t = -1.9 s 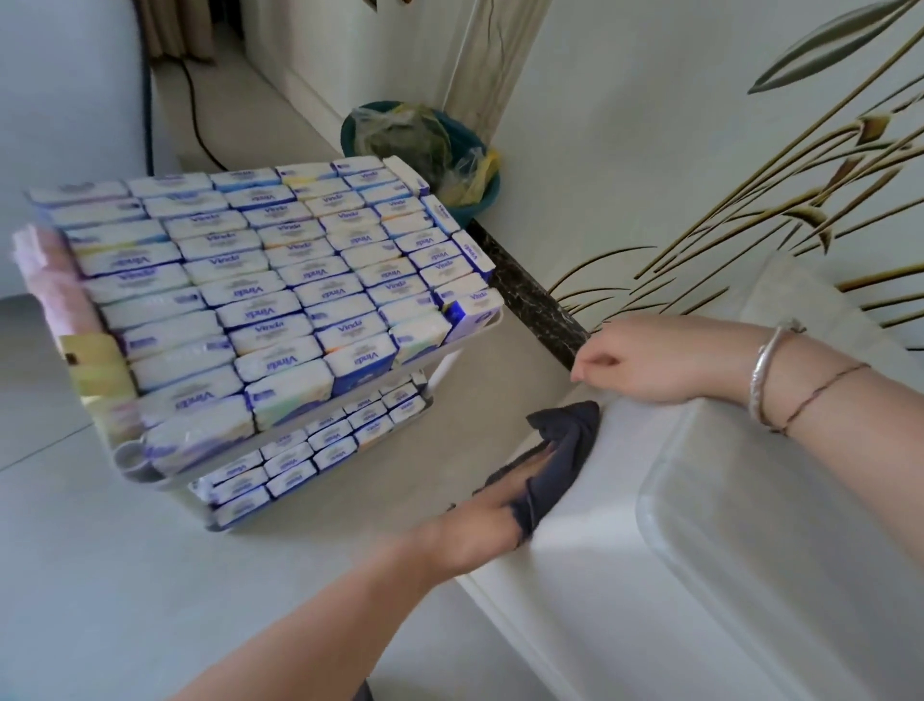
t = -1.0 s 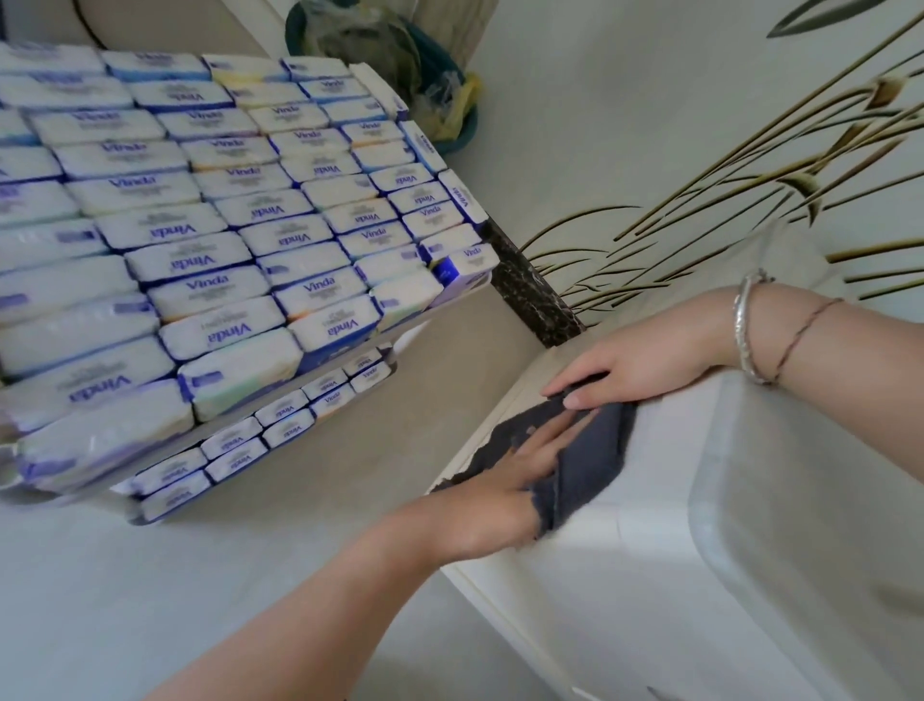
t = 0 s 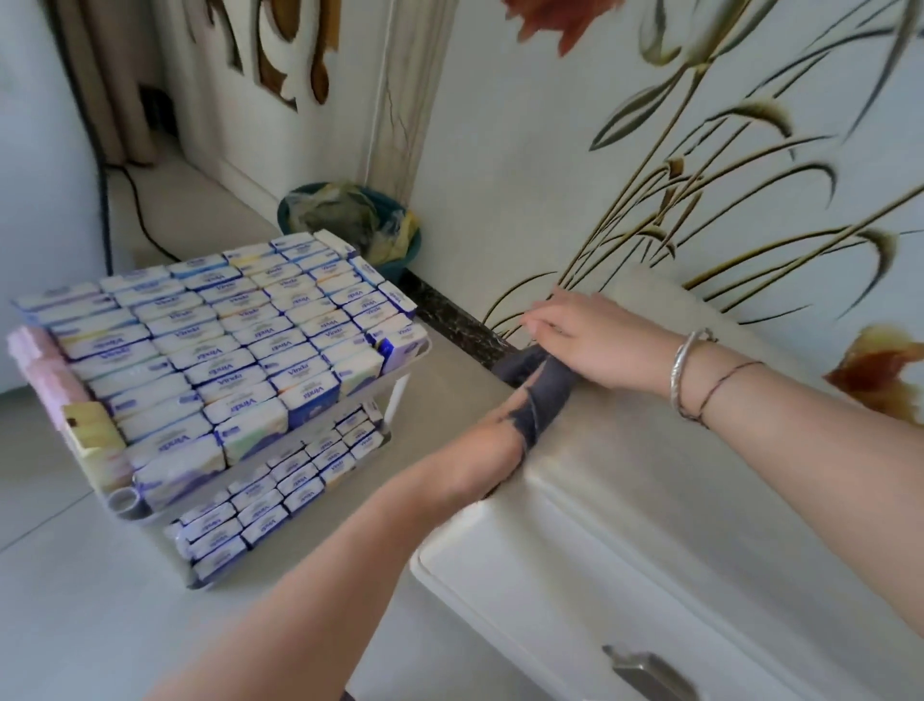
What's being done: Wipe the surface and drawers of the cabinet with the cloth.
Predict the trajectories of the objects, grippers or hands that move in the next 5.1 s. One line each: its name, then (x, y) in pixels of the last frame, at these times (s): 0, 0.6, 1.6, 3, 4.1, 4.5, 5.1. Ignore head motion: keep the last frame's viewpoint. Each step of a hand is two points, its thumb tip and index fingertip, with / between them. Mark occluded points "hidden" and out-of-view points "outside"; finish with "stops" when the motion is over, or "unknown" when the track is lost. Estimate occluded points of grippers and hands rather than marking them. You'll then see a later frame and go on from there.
dark gray cloth: (537, 393) (748, 414) (690, 331) outside outside outside (923, 498)
left hand: (522, 418)/(550, 380) (783, 492)/(844, 438) (658, 302)/(657, 277) (632, 379)/(605, 354) outside/(905, 505) outside outside
right hand: (533, 317)/(519, 329) (860, 368)/(815, 347) (702, 320)/(696, 297) outside outside outside outside

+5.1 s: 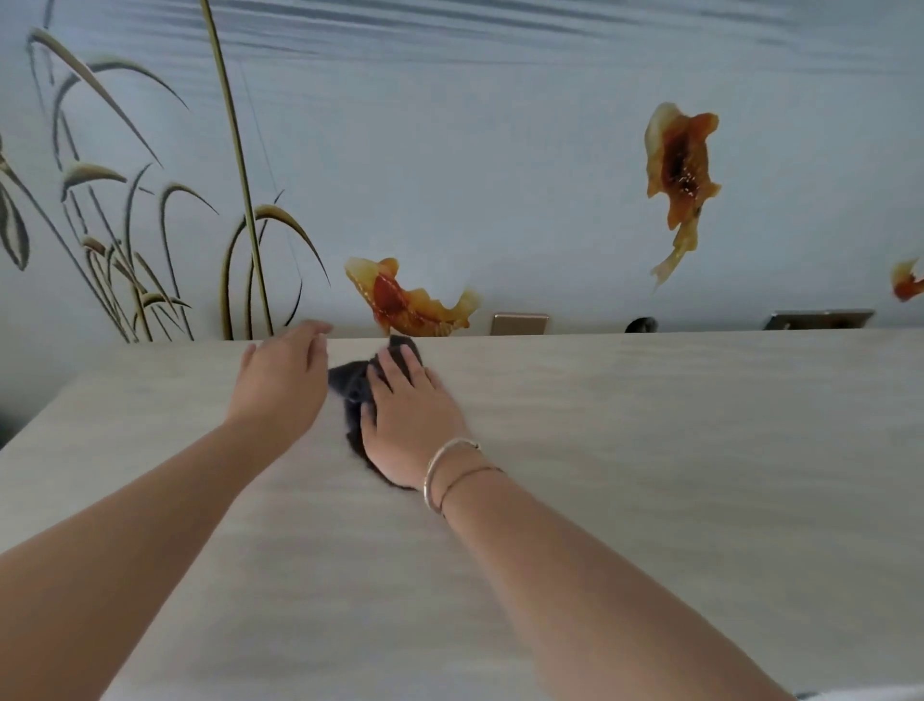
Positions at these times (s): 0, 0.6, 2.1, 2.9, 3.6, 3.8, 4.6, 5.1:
dark gray cloth: (375, 400) (480, 371) (655, 521) (788, 586) (917, 487) (745, 467) (720, 394) (726, 360)
left hand: (316, 334)/(328, 325) (439, 322)/(449, 315) (588, 389)/(592, 371) (686, 430)/(703, 408) (692, 415)/(692, 389) (685, 407)/(683, 376) (653, 336)/(649, 319) (664, 320)/(657, 340)
right hand: (365, 395)/(373, 355) (483, 361)/(486, 327) (673, 536)/(663, 467) (829, 661)/(802, 540) (913, 477)/(903, 433) (752, 468)/(735, 415) (721, 382)/(707, 347) (730, 336)/(724, 314)

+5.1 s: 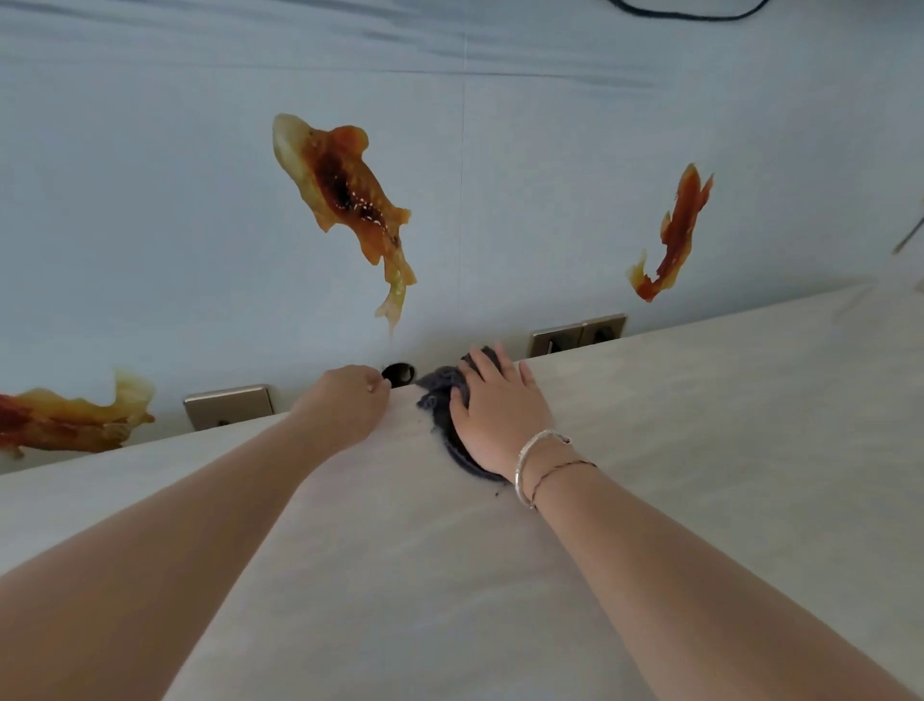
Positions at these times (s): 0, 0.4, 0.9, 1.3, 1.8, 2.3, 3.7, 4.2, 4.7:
dark gray cloth: (459, 409) (535, 388) (571, 374) (674, 376) (619, 401) (616, 490) (785, 572) outside outside
left hand: (381, 375)/(379, 400) (377, 366)/(381, 386) (393, 368)/(390, 401) (491, 369)/(480, 372) (481, 369)/(476, 366) (489, 372)/(474, 364) (682, 465)/(672, 425) (746, 443)/(732, 407) (836, 398)/(809, 371)
right hand: (452, 383)/(457, 353) (528, 362)/(532, 349) (574, 347)/(572, 338) (677, 361)/(666, 333) (639, 394)/(616, 358) (641, 483)/(599, 423) (803, 596)/(772, 509) outside outside

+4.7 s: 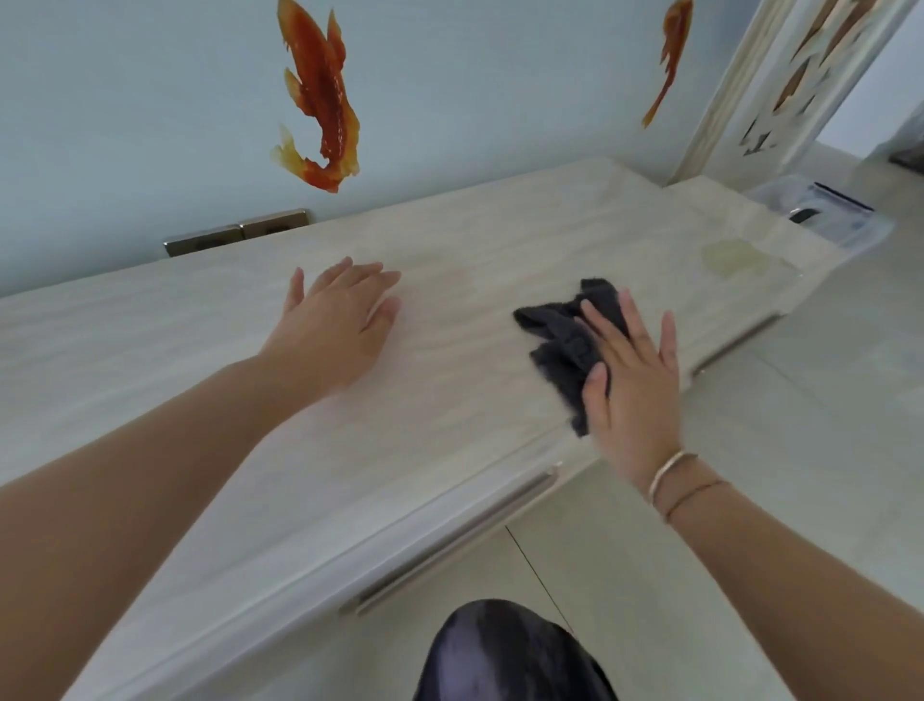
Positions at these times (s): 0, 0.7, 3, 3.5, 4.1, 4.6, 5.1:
dark gray cloth: (575, 344) (410, 412) hidden (454, 206) (452, 274) (420, 314) (463, 339)
left hand: (389, 296)/(396, 267) (335, 265)/(351, 238) (336, 201)/(330, 229) (360, 205)/(351, 219) (358, 200)/(341, 206) (353, 202)/(351, 197) (426, 191)/(426, 180)
right hand: (592, 358)/(577, 323) (414, 430)/(414, 373) unknown

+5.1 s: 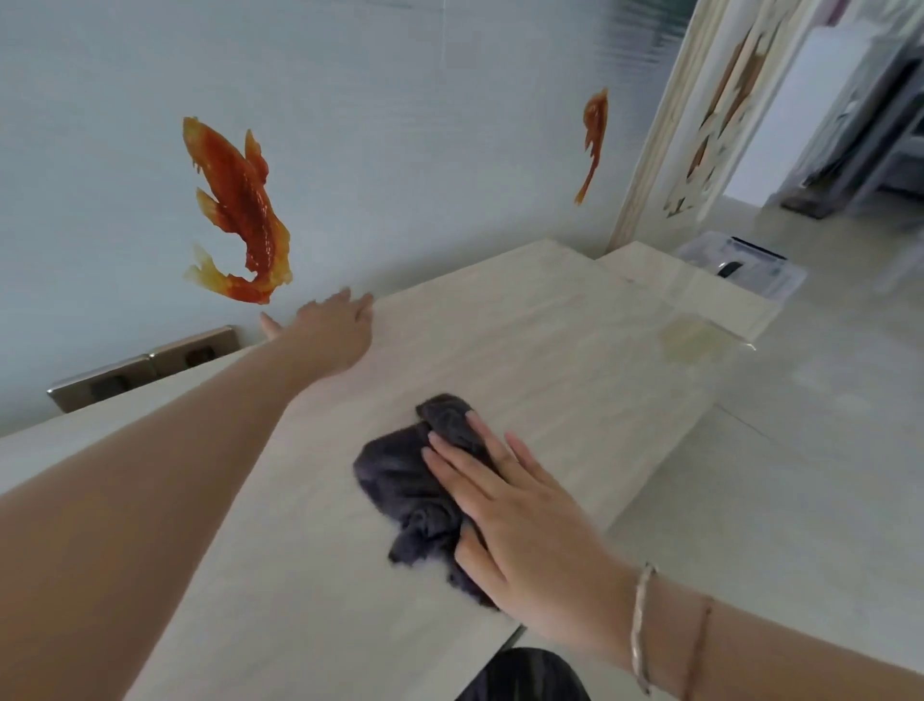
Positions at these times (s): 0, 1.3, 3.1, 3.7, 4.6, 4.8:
dark gray cloth: (426, 491) (666, 320) (523, 282) (581, 276) (638, 298) (607, 275)
left hand: (369, 306)/(368, 289) (570, 290)/(562, 281) (393, 280)/(395, 297) (547, 275)/(506, 252) (612, 263)/(601, 246) (609, 255)/(600, 245)
right hand: (448, 532)/(421, 457) (669, 322)/(679, 297) (534, 278)/(520, 251) (588, 274)/(585, 254) (652, 289)/(641, 277) (611, 270)/(613, 285)

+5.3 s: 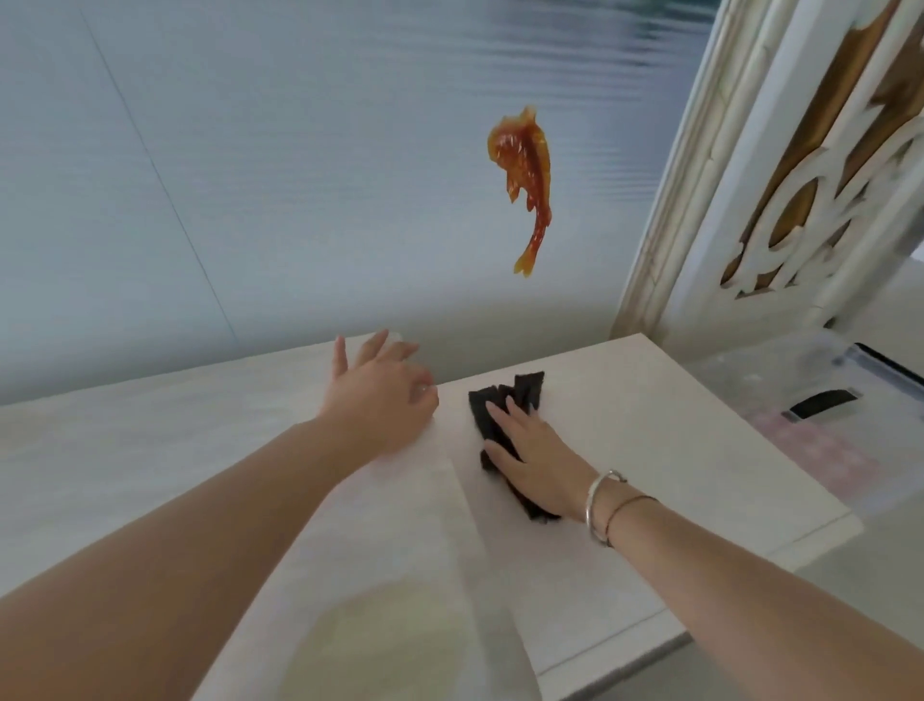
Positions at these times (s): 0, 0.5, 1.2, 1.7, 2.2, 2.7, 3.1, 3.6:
dark gray cloth: (508, 426) (493, 366) (624, 344) (657, 344) (533, 416) (468, 471) (637, 469) (721, 472)
left hand: (431, 380)/(440, 380) (447, 384)/(441, 402) (494, 382)/(481, 388) (482, 383)/(482, 386) (476, 380)/(484, 381) (475, 385)/(483, 392) (516, 426)/(531, 430) (525, 452)/(534, 458)
right hand: (486, 440)/(490, 398) (494, 391)/(480, 359) (618, 370)/(615, 341) (642, 368)/(641, 340) (565, 460)/(529, 416) (480, 532)/(445, 487) (623, 525)/(607, 464) (723, 522)/(709, 469)

